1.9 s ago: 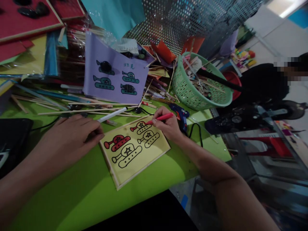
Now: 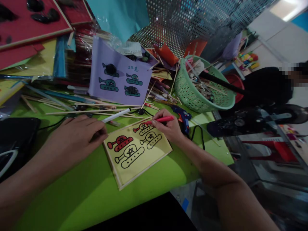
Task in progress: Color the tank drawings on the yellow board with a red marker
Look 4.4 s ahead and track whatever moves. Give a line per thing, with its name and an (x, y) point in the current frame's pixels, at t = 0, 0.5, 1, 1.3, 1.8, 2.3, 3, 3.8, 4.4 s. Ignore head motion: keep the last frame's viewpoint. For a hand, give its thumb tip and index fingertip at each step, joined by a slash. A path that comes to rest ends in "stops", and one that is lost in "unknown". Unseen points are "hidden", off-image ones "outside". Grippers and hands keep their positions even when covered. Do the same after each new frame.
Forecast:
right hand: (149, 122)/(153, 122) (147, 124)/(151, 124) (146, 126)/(149, 125) stops

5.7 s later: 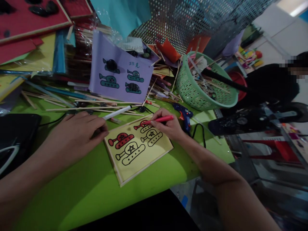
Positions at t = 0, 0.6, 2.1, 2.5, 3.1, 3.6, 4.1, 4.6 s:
right hand: (147, 124)/(151, 122) (148, 122)/(152, 121) (151, 120)/(155, 121) (151, 120)/(155, 120) (152, 120)/(155, 120) (151, 120)/(155, 120) stops

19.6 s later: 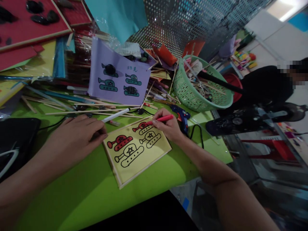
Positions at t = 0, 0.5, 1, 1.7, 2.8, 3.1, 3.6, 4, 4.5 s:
right hand: (149, 121)/(153, 121) (149, 121)/(154, 122) (148, 123)/(151, 124) (148, 124)/(153, 123) (145, 127)/(150, 124) stops

